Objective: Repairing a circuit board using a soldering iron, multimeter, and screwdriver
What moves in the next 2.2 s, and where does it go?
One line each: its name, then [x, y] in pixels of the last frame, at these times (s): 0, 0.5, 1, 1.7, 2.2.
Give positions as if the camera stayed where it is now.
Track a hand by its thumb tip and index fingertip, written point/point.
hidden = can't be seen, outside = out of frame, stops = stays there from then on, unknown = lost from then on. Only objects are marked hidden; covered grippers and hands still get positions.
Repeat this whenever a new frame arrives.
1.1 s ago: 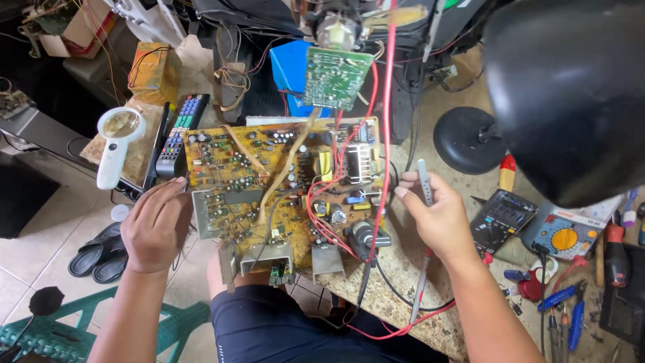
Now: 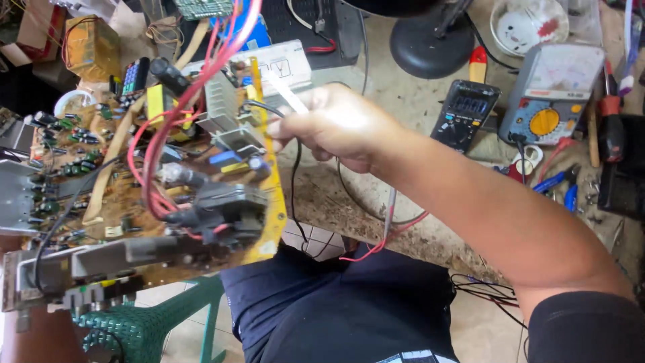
large yellow-brown circuit board: [146, 192] [214, 138] [220, 130] [215, 132] [215, 132]
metal tweezers: [288, 95] [326, 81] [335, 134] [373, 134] [390, 160]
left hand: [46, 193]/[32, 170] [110, 157]/[110, 148] [131, 147]/[124, 139] [100, 168]/[100, 166] [366, 175]/[367, 168]
right hand: [273, 131]/[276, 132] [314, 109]/[310, 102] [328, 156]/[325, 145] [357, 144]/[360, 138] [375, 169]/[377, 169]

